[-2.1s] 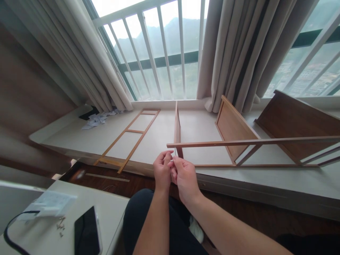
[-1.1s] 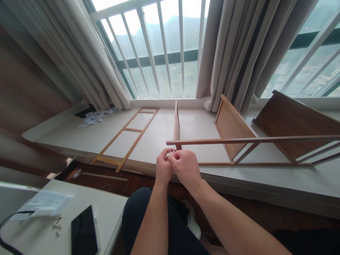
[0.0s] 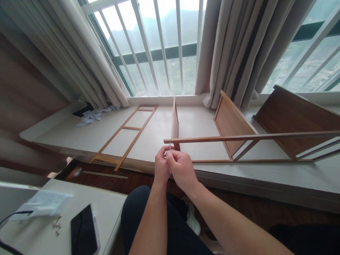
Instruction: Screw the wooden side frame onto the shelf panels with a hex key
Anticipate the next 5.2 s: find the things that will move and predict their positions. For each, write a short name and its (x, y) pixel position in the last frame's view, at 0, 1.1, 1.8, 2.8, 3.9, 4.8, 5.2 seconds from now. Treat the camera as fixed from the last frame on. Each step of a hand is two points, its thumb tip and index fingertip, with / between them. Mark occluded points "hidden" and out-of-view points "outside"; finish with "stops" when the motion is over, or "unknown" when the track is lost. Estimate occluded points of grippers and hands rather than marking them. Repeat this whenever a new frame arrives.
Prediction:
small metal hex key: (170, 147) (178, 169) (179, 170) (179, 170) (179, 168) (179, 168) (176, 171)
left hand: (174, 151)/(174, 149) (175, 161)/(176, 160) (176, 161)/(177, 161) stops
right hand: (166, 152)/(170, 167) (176, 168)/(177, 178) (177, 168)/(178, 178) (177, 168)/(177, 179) (178, 167)/(178, 178) (177, 166)/(177, 177) (174, 171)/(175, 182)

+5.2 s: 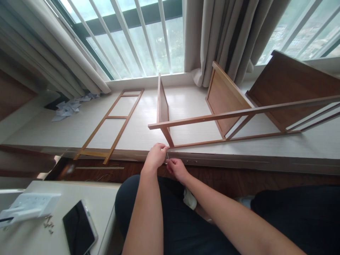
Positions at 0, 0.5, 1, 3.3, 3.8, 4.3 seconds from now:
small metal hex key: (168, 157) (212, 172) hidden hidden hidden hidden
wooden shelf assembly with three panels: (228, 103) (225, 106) (219, 110) (206, 119) (202, 121) (198, 115)
left hand: (167, 146)/(170, 149) (187, 143)/(185, 149) (192, 145)/(192, 147) (181, 60)/(172, 65) (179, 71)/(174, 76) (176, 71)/(172, 76)
right hand: (165, 158)/(168, 168) (214, 175)/(218, 182) (248, 130)/(245, 135) (236, 60)/(239, 61) (233, 65)/(228, 69) (223, 57)/(221, 63)

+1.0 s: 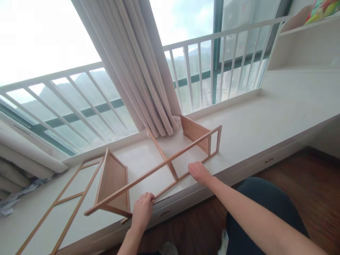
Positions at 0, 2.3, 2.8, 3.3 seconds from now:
wooden shelf assembly with three panels: (164, 159) (158, 170) (160, 171) (157, 166)
left hand: (152, 200)/(154, 202) (122, 140)/(117, 145) (128, 142)/(125, 146) (129, 140)/(127, 144)
right hand: (188, 167)/(190, 171) (160, 128)/(163, 127) (163, 128)/(163, 129) (157, 124)/(159, 126)

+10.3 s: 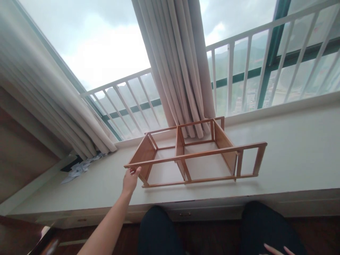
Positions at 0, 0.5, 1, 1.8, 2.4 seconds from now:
wooden shelf assembly with three panels: (180, 147) (180, 147) (180, 147) (180, 147) (192, 147)
ladder-shaped wooden side frame: (187, 169) (187, 169) (186, 175) (185, 172) (200, 169)
left hand: (140, 167)/(136, 168) (138, 168)/(138, 169) (136, 169)/(137, 173) (139, 169)/(140, 172) (151, 171)/(151, 173)

